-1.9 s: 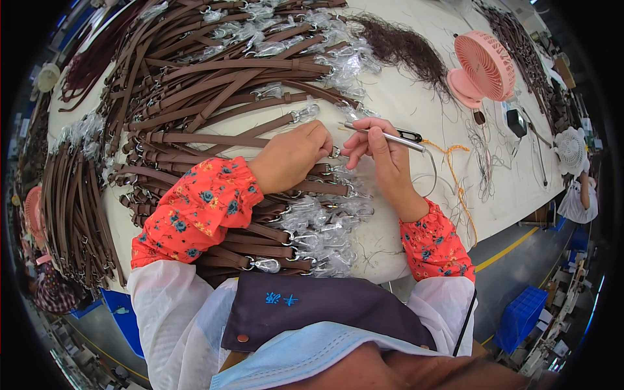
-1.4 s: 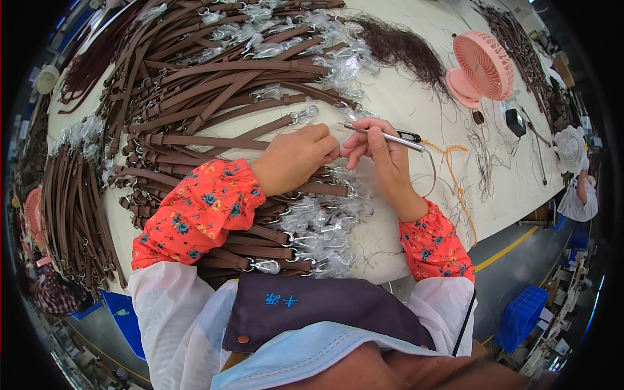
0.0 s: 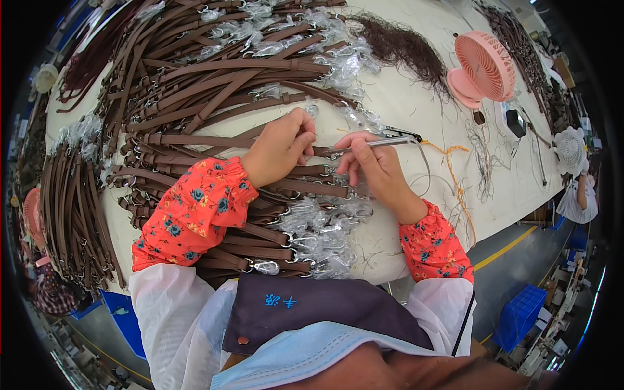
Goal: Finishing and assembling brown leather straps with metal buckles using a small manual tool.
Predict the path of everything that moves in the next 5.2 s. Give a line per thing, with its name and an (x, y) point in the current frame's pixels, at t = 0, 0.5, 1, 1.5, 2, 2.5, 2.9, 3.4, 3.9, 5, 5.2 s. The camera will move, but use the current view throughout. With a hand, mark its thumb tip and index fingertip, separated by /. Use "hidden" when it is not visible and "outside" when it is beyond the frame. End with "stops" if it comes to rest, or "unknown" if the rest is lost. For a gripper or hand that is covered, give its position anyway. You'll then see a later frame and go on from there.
silver corded pen tool: (374, 143) (374, 143) (372, 143) (374, 144) (363, 165) (367, 155) (377, 145) (369, 147) hidden (366, 147) (368, 147)
brown leather strap with clasp: (232, 142) (231, 144) (232, 144) (231, 143) (255, 181) hidden hidden hidden hidden hidden hidden
brown leather strap with clasp: (250, 134) (250, 134) (250, 134) (250, 134) (245, 138) (313, 157) (323, 157) (321, 156) (322, 156) (318, 158) (317, 157)
left hand: (312, 146)/(310, 138) (312, 148)/(316, 144) (312, 147)/(312, 143) (304, 142)/(306, 133) (289, 166)/(291, 157) (310, 164)/(313, 150) (310, 165)/(309, 157) (312, 158)/(308, 151) (311, 158)/(308, 151) (309, 151)/(310, 147) (308, 154)/(305, 148)
right hand: (358, 138)/(337, 150) (359, 136)/(338, 148) (357, 137)/(337, 148) (360, 138)/(339, 144) (340, 163)/(332, 158) (349, 154)/(340, 135) (365, 140)/(344, 132) (357, 140)/(339, 155) unknown

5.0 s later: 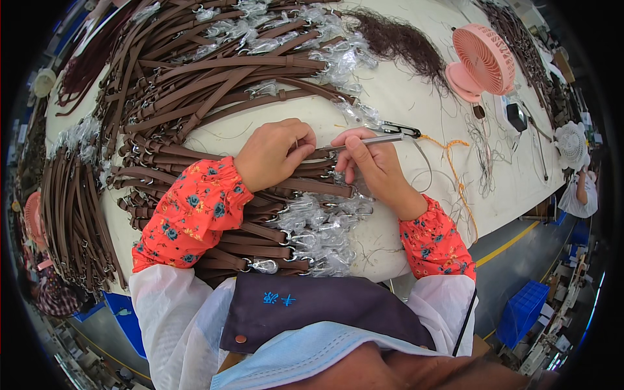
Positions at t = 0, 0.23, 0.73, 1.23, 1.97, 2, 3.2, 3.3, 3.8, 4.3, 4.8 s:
silver corded pen tool: (365, 142) (367, 142) (378, 142) (382, 136) (379, 141) (377, 142) (367, 143) (371, 139) (377, 135) (371, 140) (367, 141)
left hand: (308, 148)/(308, 143) (306, 150)/(304, 145) (305, 157)/(301, 150) (317, 161)/(320, 139) (312, 148)/(314, 144) (312, 147)/(313, 144) (311, 153)/(306, 149) (312, 155)/(309, 147) (314, 160)/(318, 152) (310, 147)/(307, 143) (312, 146)/(308, 143)
right hand: (351, 136)/(335, 147) (353, 136)/(335, 147) (364, 140)/(345, 133) (371, 132)/(350, 122) (373, 134)/(350, 137) (369, 136)/(347, 141) (353, 137)/(335, 148) (358, 134)/(338, 142) (368, 128)/(347, 128) (361, 133)/(341, 142) (354, 135)/(336, 146)

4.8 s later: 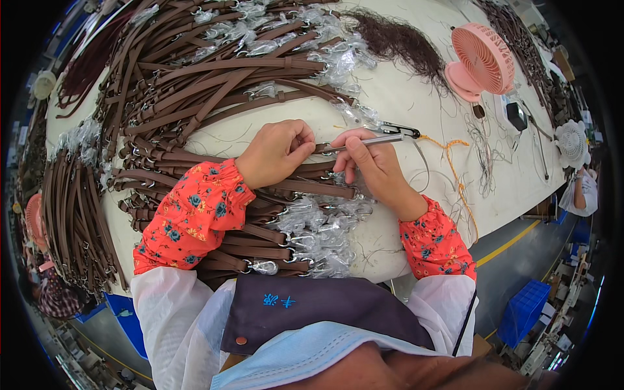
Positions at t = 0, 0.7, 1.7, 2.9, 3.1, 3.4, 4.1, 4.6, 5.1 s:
silver corded pen tool: (365, 142) (375, 140) (339, 157) (351, 146) (353, 147) (353, 148) (366, 143) (351, 149) (352, 153)
left hand: (310, 148)/(306, 145) (299, 130)/(298, 120) (246, 292)/(245, 213) (235, 231)/(232, 193) (200, 178)/(203, 165) (207, 170)/(207, 156) (293, 210)/(306, 187) (243, 280)/(250, 212) (225, 174)/(223, 162)
right hand: (351, 136)/(333, 148) (359, 135)/(339, 138) (326, 169)/(318, 156) (337, 151)/(331, 141) (338, 152)/(332, 143) (338, 151)/(333, 143) (347, 140)/(338, 132) (334, 151)/(326, 142) (334, 152)/(326, 144)

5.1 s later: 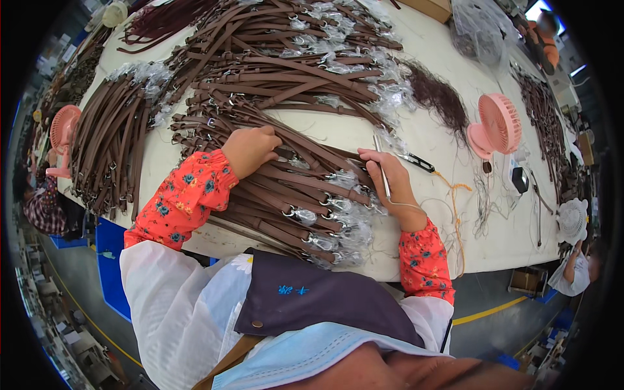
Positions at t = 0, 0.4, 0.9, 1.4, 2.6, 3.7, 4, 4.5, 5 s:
silver corded pen tool: (382, 168) (382, 166) (384, 166) (382, 167) (374, 170) (368, 169) (365, 174) (373, 171) (425, 159)
bundle of brown leather straps: (271, 187) (271, 187) (271, 187) (271, 187) (271, 187) (272, 181) (276, 174) (272, 181) (267, 186)
left hand: (273, 154)/(274, 144) (275, 160)/(278, 150) (303, 151)/(303, 148) (284, 241)/(326, 179) (297, 177)/(307, 136) (251, 220)/(281, 153) (272, 194)/(321, 144) (278, 193)/(314, 169) (273, 195)/(307, 170)
right hand: (369, 163)/(365, 155) (369, 163)/(366, 155) (370, 162)/(367, 153) (371, 162)/(366, 154) (363, 170)/(357, 163) (357, 170)/(349, 163) (352, 174)/(346, 169) (359, 171)/(352, 167) (416, 148)/(409, 141)

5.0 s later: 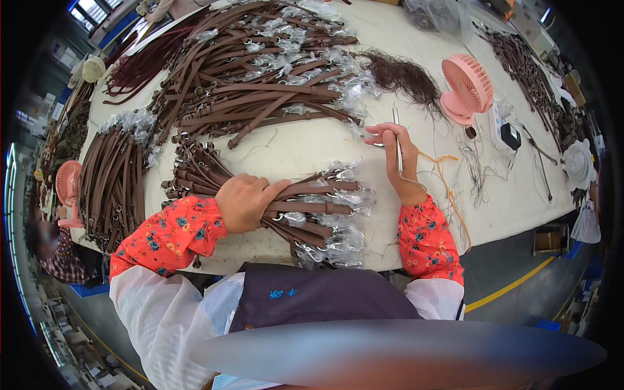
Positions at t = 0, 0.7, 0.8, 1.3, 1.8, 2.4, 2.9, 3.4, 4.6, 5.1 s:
silver corded pen tool: (398, 141) (397, 138) (380, 149) (340, 171) (415, 112) (216, 103) (359, 109) (380, 146) (363, 171) (363, 170)
bundle of brown leather straps: (255, 202) (207, 125) (192, 103) (143, 146) (200, 178) (266, 186) (273, 196) stops
brown leather strap with buckle: hidden hidden (295, 177) (287, 161) (294, 127) (222, 152) (257, 97) (300, 104) (260, 125) (256, 121)
left hand: (262, 209)/(287, 179) (204, 121)/(190, 82) (169, 97)/(170, 77) (117, 128)/(129, 121) (159, 153)/(169, 147) (242, 166)/(260, 161) (238, 182)/(249, 173) (257, 141)/(263, 130) (316, 175)/(318, 167) (293, 164)/(300, 151)
right hand: (385, 133)/(378, 128) (384, 130)/(378, 126) (364, 145)/(363, 138) (337, 184)/(336, 174) (393, 117)/(400, 110) (236, 105)/(225, 97) (339, 118)/(342, 112) (373, 150)/(371, 144) (340, 183)/(348, 169) (338, 183)/(347, 167)

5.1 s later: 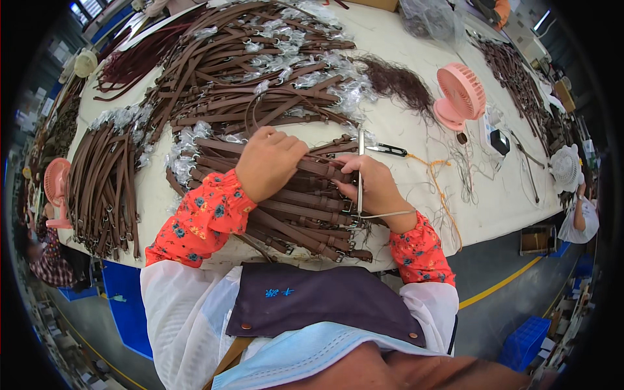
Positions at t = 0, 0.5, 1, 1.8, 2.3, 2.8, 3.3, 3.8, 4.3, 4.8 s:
silver corded pen tool: (361, 173) (354, 185) (361, 180) (397, 164) (395, 218) (372, 163) (365, 160) (365, 163) (345, 177) (326, 200)
bundle of brown leather straps: (271, 203) (271, 203) (271, 203) (271, 203) (271, 203) (268, 166) (246, 120) (247, 132) stops
brown leather strap with buckle: (255, 122) (258, 132) (273, 96) (283, 108) hidden hidden hidden hidden hidden hidden
brown leather strap with buckle: hidden hidden hidden hidden hidden hidden hidden (220, 181) (232, 168) (252, 195)
left hand: (291, 166)/(298, 153) (224, 165)/(216, 152) (282, 104)/(287, 90) (265, 166)/(273, 149) (251, 266)/(279, 212) (275, 199)/(282, 156) (259, 144)/(256, 103) (272, 197)/(290, 182) (307, 183)/(319, 165) (231, 190)/(232, 184)
right hand: (335, 185)/(345, 170) (333, 198)/(340, 183) (342, 181)/(345, 174) (374, 160)/(381, 147) (381, 231)/(380, 210) (372, 164)/(357, 151) (346, 166)/(349, 151) (351, 164)/(348, 155) (329, 179)/(329, 169) (322, 207)/(318, 203)

